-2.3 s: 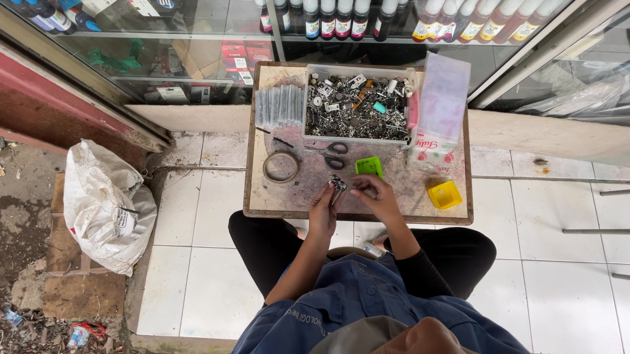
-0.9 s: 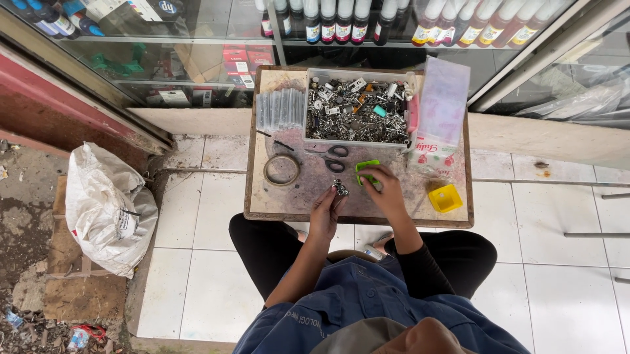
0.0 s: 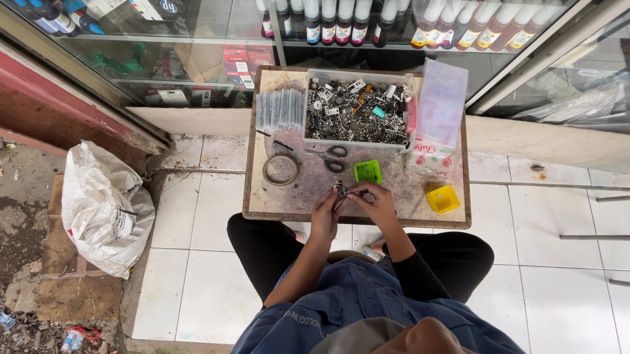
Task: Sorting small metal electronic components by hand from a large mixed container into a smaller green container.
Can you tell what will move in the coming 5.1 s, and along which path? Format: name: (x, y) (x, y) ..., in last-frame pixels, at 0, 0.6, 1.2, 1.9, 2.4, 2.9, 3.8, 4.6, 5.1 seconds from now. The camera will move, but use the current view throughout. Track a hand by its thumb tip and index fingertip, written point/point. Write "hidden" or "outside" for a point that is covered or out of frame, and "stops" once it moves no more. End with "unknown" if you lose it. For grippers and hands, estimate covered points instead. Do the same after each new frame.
clump of small metal components: (341, 189) (344, 189) (341, 189) (343, 189) (351, 190) (353, 194) stops
left hand: (337, 190)/(339, 185) (337, 191)/(341, 188) (335, 191)/(339, 189) (337, 192)/(341, 189) (347, 192)/(353, 191) stops
right hand: (347, 194)/(350, 190) (367, 173)/(364, 168) (376, 166)/(373, 163) (387, 173)/(381, 166) (351, 192)/(354, 184) (355, 186)/(352, 185) (350, 194)/(353, 190) (354, 191)/(357, 181) (365, 185)/(364, 187)

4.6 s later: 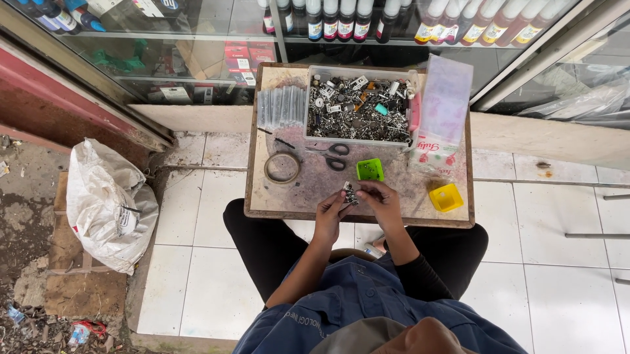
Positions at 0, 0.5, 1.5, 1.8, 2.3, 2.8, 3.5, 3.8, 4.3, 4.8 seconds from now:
right hand: (355, 191)/(359, 181) (367, 185)/(365, 188) (353, 188)/(350, 182) (348, 191)/(352, 182) (353, 183)/(353, 185) (354, 186)/(356, 190) (373, 168)/(374, 170) (370, 169)/(370, 163) (348, 198)/(347, 188) (363, 187)/(361, 187)

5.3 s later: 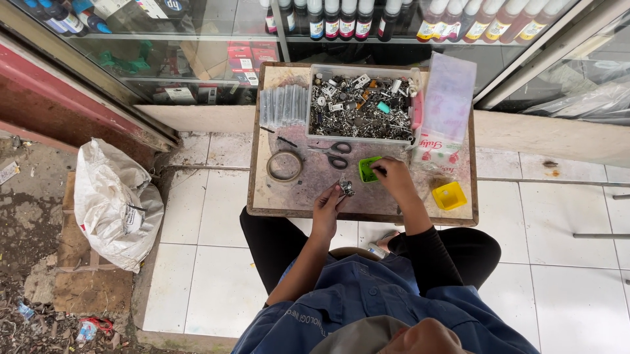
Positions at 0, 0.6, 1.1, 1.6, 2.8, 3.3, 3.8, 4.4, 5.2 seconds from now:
right hand: (375, 169)/(371, 166) (359, 185)/(356, 180) (364, 184)/(364, 180) (357, 190)/(358, 188) (380, 163)/(370, 156) (350, 193)/(353, 185) (352, 197)/(351, 188) (347, 194)/(346, 193) (356, 196)/(358, 185)

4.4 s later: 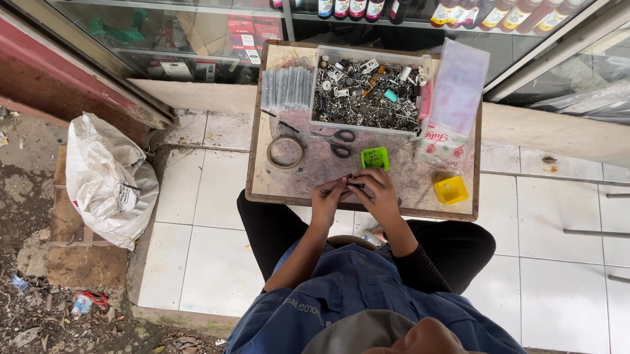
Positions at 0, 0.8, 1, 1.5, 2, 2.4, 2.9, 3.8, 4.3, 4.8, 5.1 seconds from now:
clump of small metal components: (350, 182) (351, 179) (353, 179) (350, 178) (342, 174) (347, 176) (351, 182) (356, 193) (361, 192) (349, 178) (350, 175)
left hand: (347, 177)/(352, 178) (340, 176)/(343, 177) (343, 174)/(347, 175) (340, 174)/(345, 172) (334, 173)/(339, 169) (337, 174)/(340, 172) (346, 174)/(346, 176) (356, 185)/(355, 184) (358, 184)/(358, 185) (343, 171)/(345, 171) (345, 168)/(346, 168)
right hand: (351, 183)/(351, 182) (360, 185)/(363, 174) (361, 184)/(363, 178) (360, 183)/(361, 177) (385, 137)/(387, 122) (356, 179)/(350, 170) (360, 185)/(364, 183) (363, 196)/(364, 193) (368, 191)/(366, 190) (382, 157)/(387, 156) (377, 158)/(375, 151)

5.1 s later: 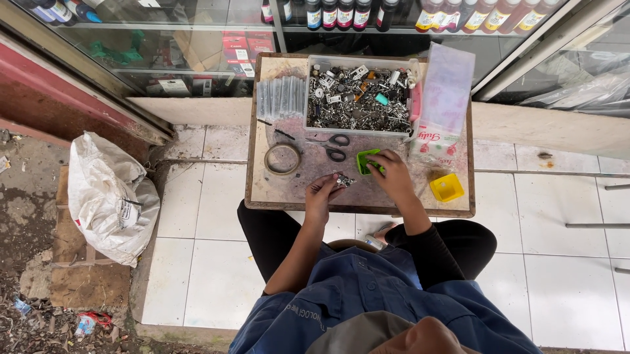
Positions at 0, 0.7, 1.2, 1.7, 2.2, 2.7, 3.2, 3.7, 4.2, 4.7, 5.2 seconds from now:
clump of small metal components: (344, 181) (349, 186) (347, 185) (349, 185) (351, 183) (344, 178) (344, 182) (348, 189) (349, 210) stops
left hand: (338, 174)/(340, 174) (344, 180)/(345, 178) (343, 179)/(343, 178) (345, 178)/(346, 178) (346, 178)/(347, 177) (338, 172)/(339, 174) (340, 175)/(342, 177) (345, 180)/(345, 183) (348, 202)/(347, 205) (347, 206)/(347, 207) (351, 204)/(350, 205)
right hand: (369, 163)/(366, 157) (360, 182)/(359, 183) (357, 182)/(355, 180) (360, 186)/(360, 182) (361, 180)/(358, 176) (371, 160)/(367, 154) (352, 187)/(348, 180) (356, 193)/(356, 194) (355, 215)/(356, 216) (348, 221)/(352, 211) (357, 213)/(357, 210)

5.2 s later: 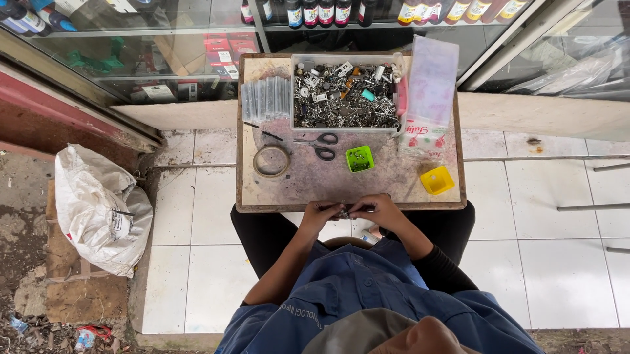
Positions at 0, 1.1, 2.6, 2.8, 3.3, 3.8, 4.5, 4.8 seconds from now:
clump of small metal components: (345, 211) (341, 202) (332, 181) (332, 179) (334, 175) (335, 184) stops
left hand: (344, 205)/(343, 206) (340, 196)/(339, 193) (329, 174)/(330, 177) (331, 175)/(331, 178) (329, 171)/(331, 171) (331, 180)/(330, 178) stops
right hand: (350, 214)/(350, 211) (364, 193)/(362, 189) (336, 184)/(333, 180) (339, 183)/(339, 178) (340, 169)/(340, 167) (358, 152)/(361, 154) (333, 186)/(338, 180) (335, 188)/(341, 183)

